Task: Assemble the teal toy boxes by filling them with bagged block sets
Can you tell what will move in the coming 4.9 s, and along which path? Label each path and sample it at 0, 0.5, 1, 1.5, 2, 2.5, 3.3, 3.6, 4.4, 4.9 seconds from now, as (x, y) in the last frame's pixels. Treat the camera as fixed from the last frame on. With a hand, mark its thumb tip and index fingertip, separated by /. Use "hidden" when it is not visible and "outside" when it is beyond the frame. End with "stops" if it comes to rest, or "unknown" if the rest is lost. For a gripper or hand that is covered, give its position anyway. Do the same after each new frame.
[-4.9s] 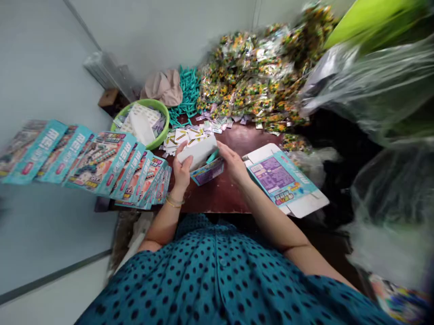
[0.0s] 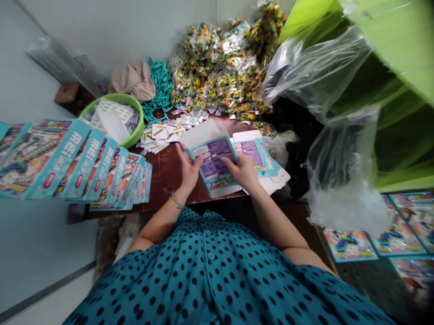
teal toy box: (213, 160) (188, 195) (185, 195) (181, 200) (185, 197) (189, 152) (180, 143) (171, 148) (154, 170) (145, 165)
small light blue card: hidden hidden hidden hidden hidden hidden hidden (194, 127) (195, 139) (199, 131)
left hand: (199, 153)/(180, 138) (173, 175)/(178, 174) (174, 176)/(178, 168) (173, 189)/(175, 191) (172, 176)/(175, 178) (177, 172)/(174, 162) (191, 154)/(193, 147) (154, 160)/(157, 155) (147, 173)/(157, 168) (145, 172)/(156, 166)
right hand: (219, 156)/(217, 155) (201, 168)/(198, 176) (185, 176)/(181, 175) (190, 198)/(180, 190) (193, 180)/(189, 176) (182, 161)/(177, 154) (220, 113)/(218, 113) (191, 141)/(189, 138) (193, 145)/(193, 144) (172, 133)/(170, 130)

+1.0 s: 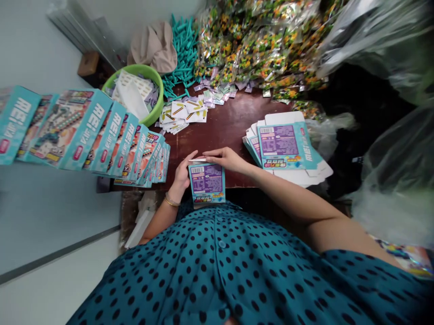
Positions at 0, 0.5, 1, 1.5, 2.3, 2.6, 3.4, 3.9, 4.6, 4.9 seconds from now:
teal toy box: (207, 181) (202, 186) (206, 184) (216, 134) (206, 123) (193, 131) (178, 152) (171, 146) (175, 147) (179, 149)
small light blue card: hidden hidden hidden hidden hidden (217, 107) (218, 121) (223, 112) stops
left hand: (193, 160)/(197, 152) (192, 173)/(193, 175) (191, 160)/(194, 162) (198, 156)/(195, 145) (215, 137)/(217, 129) (175, 142)/(178, 137) (168, 154)/(177, 150) (166, 154)/(176, 148) (161, 149)/(171, 146) (164, 149)/(174, 147)
right hand: (205, 161)/(201, 159) (208, 185)/(199, 175) (214, 166)/(209, 161) (203, 145)/(198, 136) (252, 90)/(249, 89) (213, 123)/(211, 120) (215, 128)/(216, 126) (192, 113)/(190, 110) (197, 82)/(200, 87) (199, 88)/(196, 89)

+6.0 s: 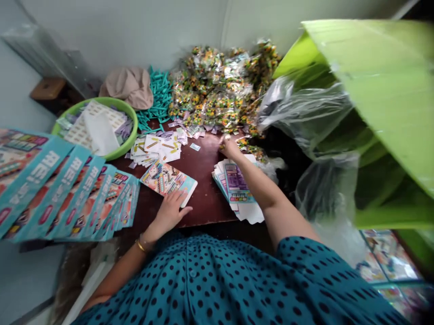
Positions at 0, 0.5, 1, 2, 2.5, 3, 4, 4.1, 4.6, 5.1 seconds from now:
clear bag of colorful blocks: hidden (183, 176) (181, 163) (173, 171) (176, 172) (173, 184) (182, 175) (178, 174) (175, 177) (177, 179)
black studded plates: hidden hidden (195, 159) (204, 172) stops
left hand: (190, 202)/(189, 192) (186, 185)/(190, 177) (179, 163)/(184, 164) (171, 170)/(169, 165) (183, 175)/(177, 165) (169, 172)/(169, 184) (177, 172)/(178, 171) (175, 173)/(176, 168) (171, 175)/(173, 171) (172, 176)/(174, 174)
right hand: (218, 148)/(220, 141) (271, 131)/(272, 131) (195, 179)/(186, 177) (214, 196)/(208, 199) (194, 181)/(193, 180) (199, 187)/(197, 189) (190, 188)/(188, 188) (196, 176)/(193, 176) (216, 139)/(214, 139) (237, 131)/(233, 128)

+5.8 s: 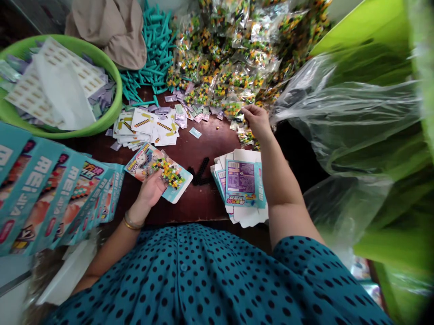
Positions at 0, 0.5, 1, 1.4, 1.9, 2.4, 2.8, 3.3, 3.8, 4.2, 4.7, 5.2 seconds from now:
clear bag of colorful blocks: (168, 172) (179, 174) (180, 177) (189, 186) (186, 194) (187, 192) (188, 190) (188, 187) (188, 186) (173, 186) (161, 185) (164, 187)
black studded plates: (200, 172) (200, 172) (200, 172) (200, 172) (200, 172) (200, 172) (200, 172) (200, 172) (200, 172) (200, 172) (200, 169) (169, 178)
left hand: (164, 167)/(165, 163) (171, 167)/(173, 166) (164, 170)/(164, 163) (172, 177)/(173, 172) (173, 178)/(177, 177) (172, 179)/(175, 174) (176, 174)/(185, 172) (170, 173)/(179, 164) (163, 171)/(177, 163) (178, 180)/(178, 171) (159, 176)/(164, 170) (166, 180)/(164, 169)
right hand: (242, 106)/(240, 112) (186, 186)/(188, 178) (192, 196)/(195, 189) (200, 189)/(198, 187) (200, 193)/(199, 193) (205, 189)/(201, 183) (195, 212)/(187, 211) (204, 196)/(198, 193) (200, 197)/(198, 190) (190, 190)/(185, 183) (195, 181)/(193, 172) (186, 167)/(178, 163)

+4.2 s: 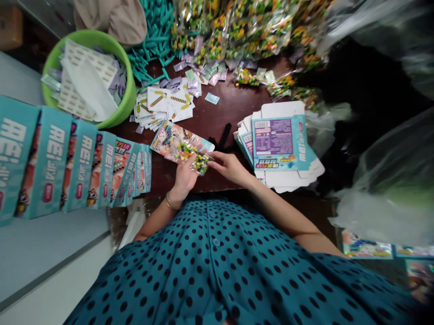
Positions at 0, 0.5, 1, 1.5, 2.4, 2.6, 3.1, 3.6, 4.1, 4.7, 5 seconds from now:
clear bag of colorful blocks: (194, 158) (183, 158) (186, 160) (184, 161) (184, 165) (181, 167) (186, 156) (190, 158) (180, 168) (179, 162) (189, 158)
black studded plates: (222, 138) (219, 135) (188, 149) (187, 148) (187, 152) (184, 154) (190, 141) (222, 134) (178, 179) (188, 174) (201, 172)
left hand: (197, 150)/(196, 142) (179, 149)/(183, 144) (186, 153)/(184, 143) (181, 153)/(181, 146) (180, 156)/(179, 147) (178, 158)/(177, 150) (170, 148)/(187, 141) (180, 156)/(188, 148) (170, 163)/(184, 160) (188, 166)/(182, 157) (196, 163)/(195, 153)
right hand: (211, 160)/(206, 154) (216, 151)/(212, 141) (203, 135)/(194, 133) (258, 52)/(255, 61) (233, 83)/(228, 85) (239, 69)/(234, 71) (193, 175)/(182, 158) (214, 147)/(206, 132) (190, 187)/(184, 183) (195, 180)/(194, 161) (202, 174)/(204, 166)

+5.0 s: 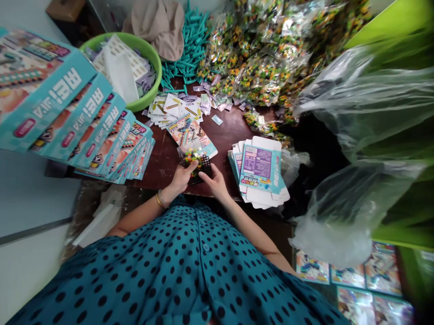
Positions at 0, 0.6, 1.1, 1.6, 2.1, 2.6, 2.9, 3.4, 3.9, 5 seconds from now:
teal toy box: (193, 138) (193, 139) (185, 129) (198, 136) (186, 134) (187, 143) (182, 144) (186, 151) (183, 155) (178, 158)
clear bag of colorful blocks: (192, 156) (232, 157) (218, 156) (212, 157) (196, 131) (185, 145) hidden hidden hidden hidden
black studded plates: (201, 168) (239, 167) (228, 170) (222, 163) (189, 128) (183, 142) hidden hidden hidden hidden
teal plastic tool: hidden hidden hidden hidden hidden hidden (206, 70) (192, 147) hidden hidden
left hand: (198, 160)/(197, 154) (202, 163)/(206, 151) (176, 136)/(181, 127) (201, 156)/(203, 141) (172, 130)/(181, 128) (164, 129)/(174, 136) (157, 124)/(166, 132) (168, 144)/(173, 135) (170, 144)/(168, 126) (170, 159)/(174, 151)
right hand: (199, 172)/(201, 167) (236, 171)/(239, 167) (227, 172)/(224, 165) (220, 161)/(221, 153) (221, 110)/(219, 102) (186, 89)/(183, 90) (215, 69)/(215, 63) (204, 139)/(198, 129) (199, 145)/(187, 140) (189, 164)/(180, 151)

